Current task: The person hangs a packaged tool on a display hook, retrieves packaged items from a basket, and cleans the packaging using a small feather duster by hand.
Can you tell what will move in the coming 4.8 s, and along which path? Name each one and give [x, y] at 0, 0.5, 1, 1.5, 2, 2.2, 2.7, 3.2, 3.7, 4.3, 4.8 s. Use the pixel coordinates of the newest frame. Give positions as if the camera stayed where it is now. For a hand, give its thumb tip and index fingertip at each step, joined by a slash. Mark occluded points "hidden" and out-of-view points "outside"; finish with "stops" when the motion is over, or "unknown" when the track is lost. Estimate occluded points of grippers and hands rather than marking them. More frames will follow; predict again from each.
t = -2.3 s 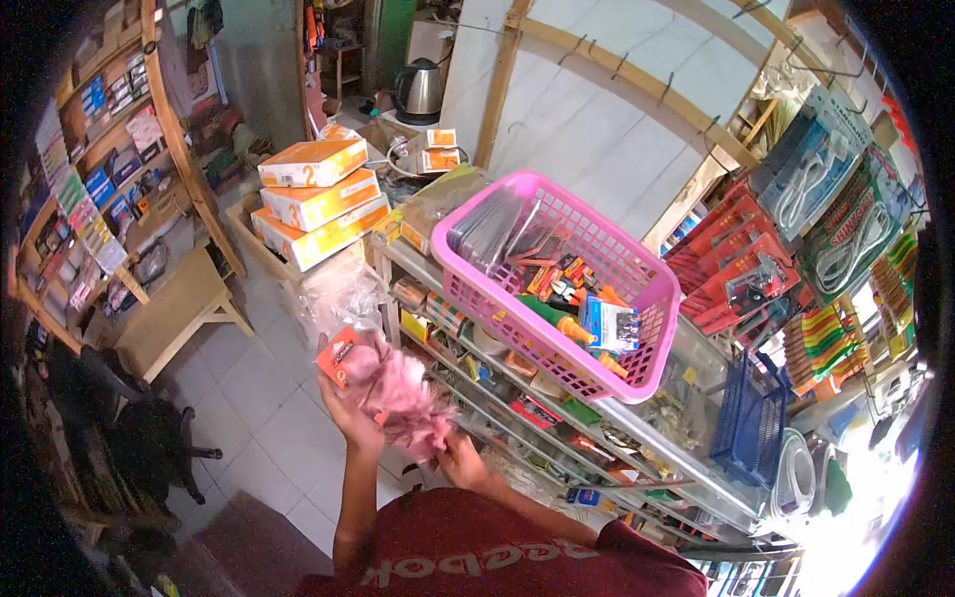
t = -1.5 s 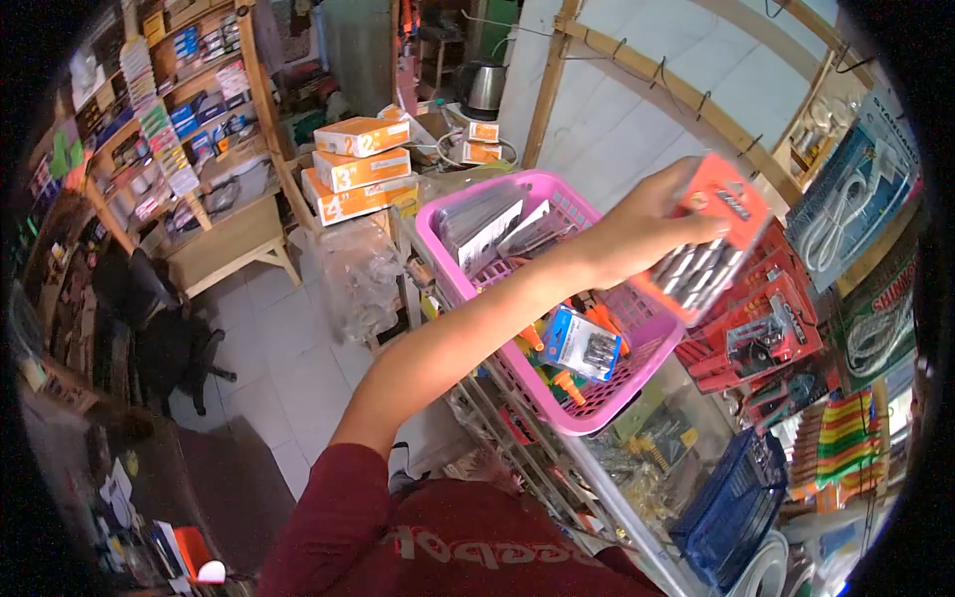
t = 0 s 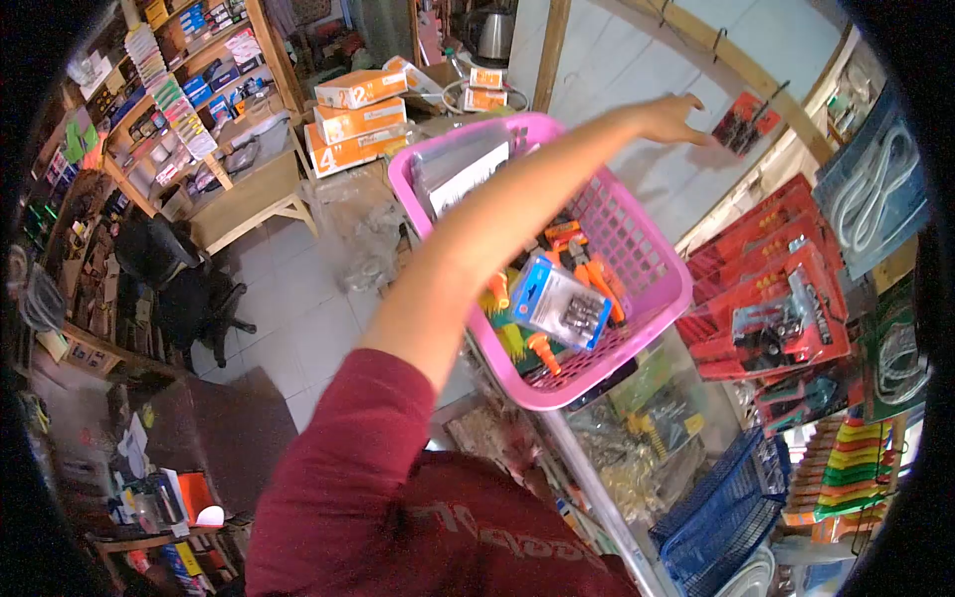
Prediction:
pink feather duster: hidden hidden hidden hidden [453, 362] [451, 364] [429, 349] [415, 362] [440, 358] [421, 367] [400, 388]
blue bit pack with white back: [561, 301] [561, 301] [561, 301] [568, 315] [511, 223] [372, 258] [362, 309] [374, 298] [382, 320] [391, 315] [418, 336]
left hand: [710, 147]/[699, 111] [551, 203]/[558, 178] [559, 214]/[562, 186] [522, 316]/[561, 285] [479, 281]/[525, 193] [331, 289]/[441, 241] [380, 340]/[381, 299] [345, 314]/[401, 302] [348, 307]/[394, 283] [373, 302]/[419, 301] [393, 304]/[442, 317]

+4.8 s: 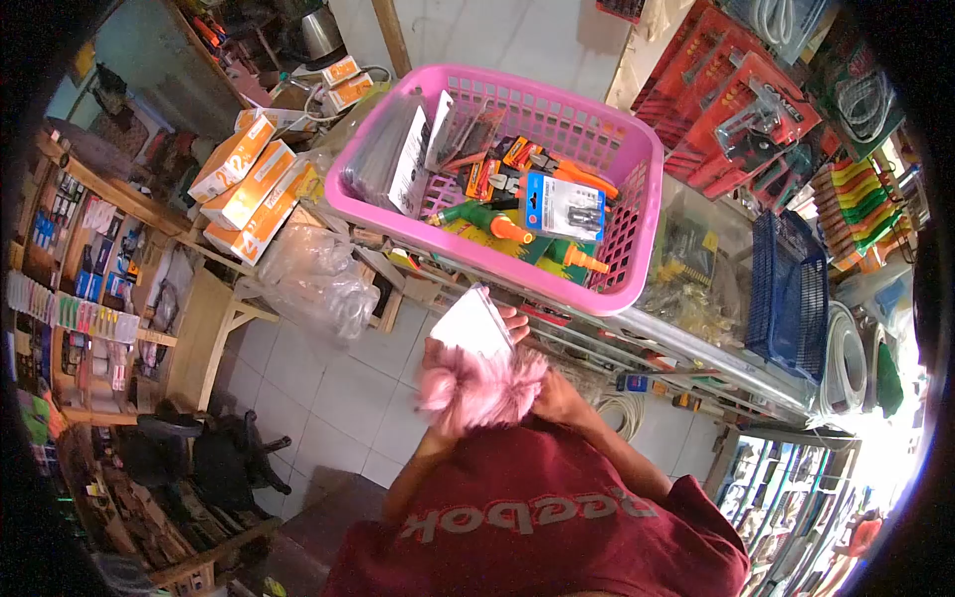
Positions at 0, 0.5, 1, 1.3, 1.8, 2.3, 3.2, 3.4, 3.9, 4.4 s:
pink feather duster: [480, 385] [520, 332] [523, 337] [512, 357] [524, 367] [514, 401] [519, 389] [540, 338] [465, 332] [481, 344]
blue bit pack with white back: [472, 328] [474, 355] [480, 365] [478, 393] [492, 363] [499, 354] [497, 346] [480, 376] [423, 379] [443, 393]
left hand: [429, 318]/[479, 296] [437, 327]/[480, 287] [446, 340]/[489, 313] [453, 341]/[496, 329] [481, 322]/[515, 325] [487, 321]/[524, 330] [482, 318]/[517, 327] [471, 334]/[498, 334] [372, 361]/[401, 347] [384, 413]/[397, 361]
right hand: [519, 387]/[510, 364] [531, 380]/[532, 355] [517, 391]/[515, 362] [541, 397]/[541, 377] [565, 385]/[572, 376] [573, 397]/[575, 384] [572, 396]/[579, 383] [557, 376]/[562, 356] [523, 384]/[521, 378] [540, 378]/[551, 391]

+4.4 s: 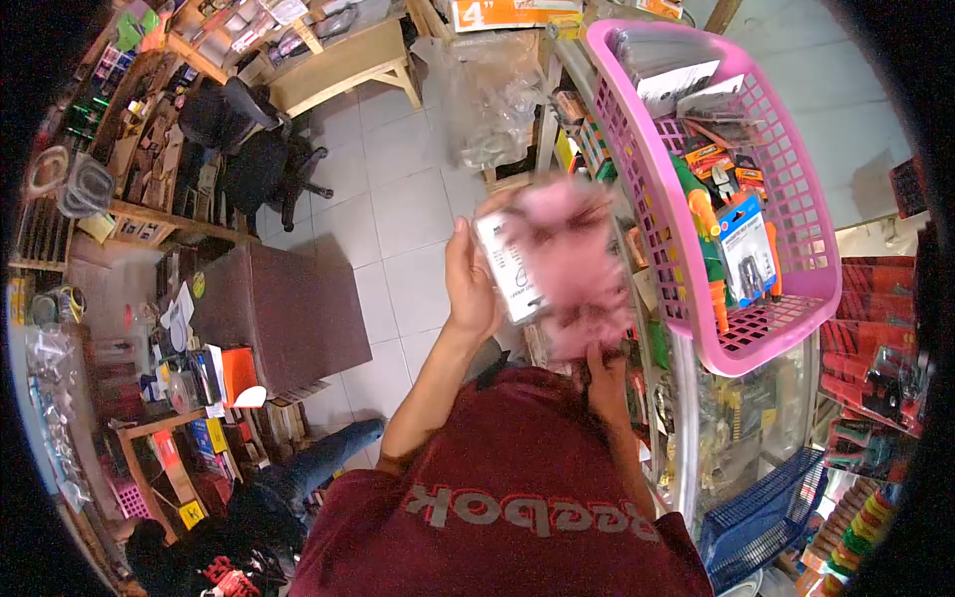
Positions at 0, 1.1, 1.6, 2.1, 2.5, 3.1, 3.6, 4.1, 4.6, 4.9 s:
pink feather duster: [575, 269] [570, 295] [573, 381] [607, 422] [697, 432] [719, 430] [740, 401] [762, 385] [770, 367] [759, 365]
blue bit pack with white back: [512, 266] [618, 274] [709, 387] [747, 447] [754, 442] [786, 429] [816, 436] [827, 427] [833, 411] [837, 421]
left hand: [456, 220]/[513, 197] [580, 254]/[645, 216] [614, 348]/[650, 322] [740, 408]/[751, 419] [764, 413]/[781, 411] [795, 412]/[802, 402] [851, 393]/[854, 393] [853, 434]/[843, 378] [858, 423]/[855, 350] [873, 421]/[859, 357]
right hand: [584, 347]/[578, 367] [599, 360]/[592, 349] [596, 414]/[599, 396] [612, 451]/[628, 442] [648, 462]/[654, 448] [671, 467]/[679, 452] [688, 451]/[686, 432] [704, 426]/[703, 406] [713, 425]/[712, 411] [711, 426]/[715, 408]

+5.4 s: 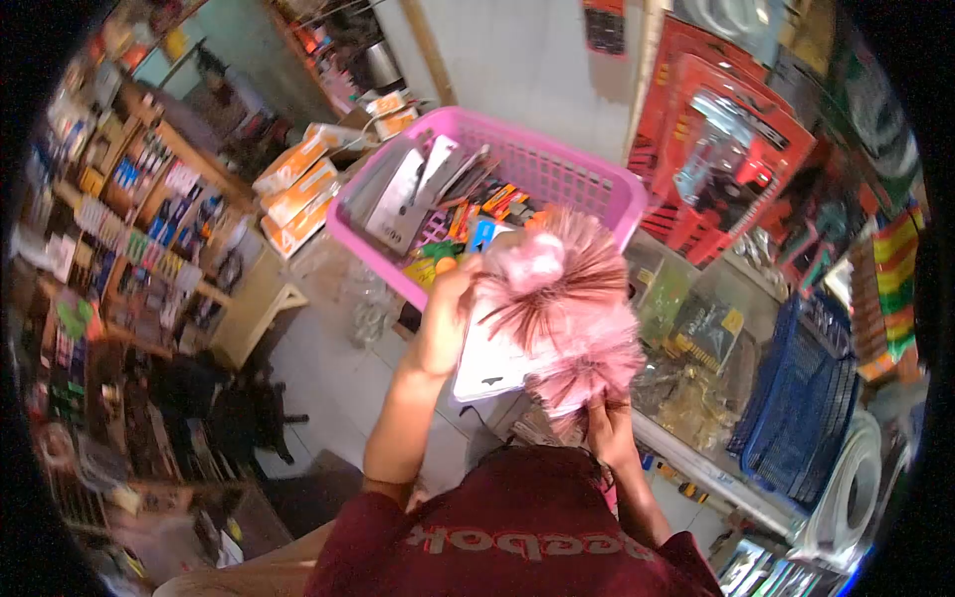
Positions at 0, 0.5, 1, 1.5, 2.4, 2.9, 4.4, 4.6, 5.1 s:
pink feather duster: [567, 313] [447, 402] [406, 445] [427, 346] [438, 359] [407, 409] [419, 390] [422, 426] [431, 392]
blue bit pack with white back: [492, 355] [375, 347] [343, 371] [324, 408] [356, 414] [343, 378] [325, 407] [325, 399] [327, 423]
left hand: [459, 262]/[528, 241] [333, 356]/[377, 301] [329, 346]/[368, 330] [312, 359]/[341, 361] [341, 364]/[372, 352] [312, 380]/[351, 355] [303, 369]/[344, 349] [307, 370]/[350, 349] [299, 390]/[343, 360]
right hand: [591, 391]/[583, 386] [523, 425]/[524, 412] [474, 442]/[472, 429] [462, 414]/[466, 405] [484, 404]/[487, 401] [465, 430]/[475, 428] [470, 409]/[483, 414] [480, 429]/[493, 425] [480, 422]/[488, 408]

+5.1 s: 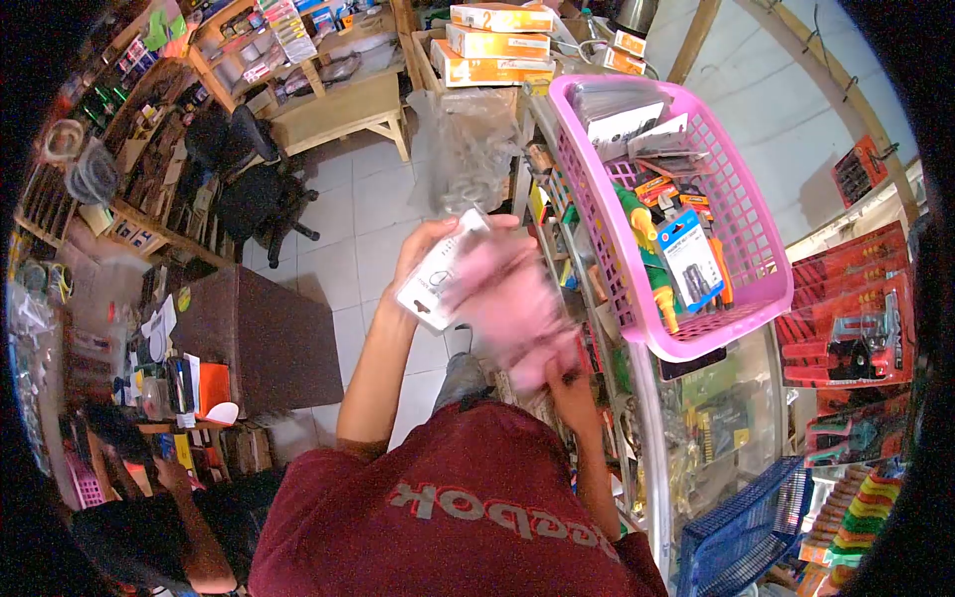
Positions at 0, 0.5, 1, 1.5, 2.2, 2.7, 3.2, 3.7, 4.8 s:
pink feather duster: [515, 306] [554, 273] [492, 277] [470, 282] [501, 266] [502, 268] [475, 307] [470, 333] [517, 331]
blue bit pack with white back: [443, 272] [465, 265] [444, 261] [448, 260] [454, 258] [458, 281] [463, 223] [458, 245] [466, 261]
left hand: [444, 215]/[514, 221] [433, 220]/[469, 201] [404, 219]/[447, 188] [422, 214]/[472, 189] [425, 211]/[468, 193] [447, 220]/[484, 207] [445, 188]/[498, 195] [449, 201]/[497, 195] [479, 228]/[508, 231]
right hand: [544, 365]/[551, 356] [543, 368]/[544, 358] [532, 376]/[525, 374] [534, 380]/[531, 362] [538, 371]/[539, 349] [538, 375]/[537, 356] [541, 397]/[538, 377] [562, 399]/[555, 384] [592, 395]/[586, 373]

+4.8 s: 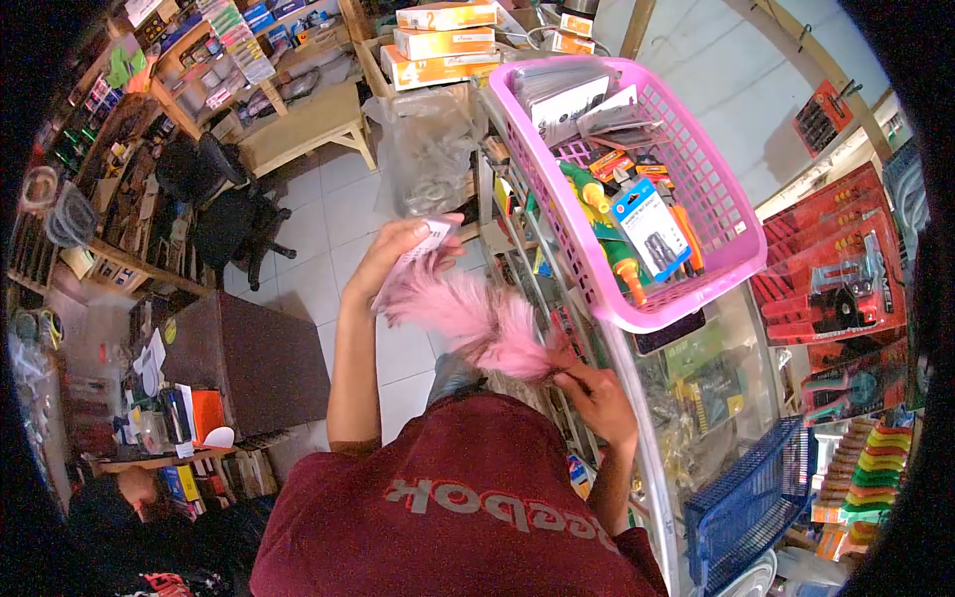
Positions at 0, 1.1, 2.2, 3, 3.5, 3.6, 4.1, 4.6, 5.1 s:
pink feather duster: [477, 321] [484, 272] [488, 258] [440, 271] [419, 219] [431, 192] [471, 179] [432, 200] [406, 209]
blue bit pack with white back: [415, 257] [415, 265] [421, 254] [372, 187] [346, 151] [365, 167] [395, 145] hidden hidden
left hand: [421, 223]/[455, 223] [380, 220]/[419, 209] [378, 219]/[416, 199] [373, 207]/[405, 192] [326, 141]/[361, 123] [332, 135]/[364, 118] [360, 119]/[409, 109] [338, 137]/[396, 127] [319, 155]/[374, 142]
right hand: [561, 377]/[553, 355] [500, 393]/[511, 369] [503, 368]/[511, 359] [466, 364]/[473, 355] [469, 313]/[468, 300] [471, 291]/[472, 282] [480, 267]/[489, 267] [472, 281]/[475, 265] [463, 279]/[468, 275]

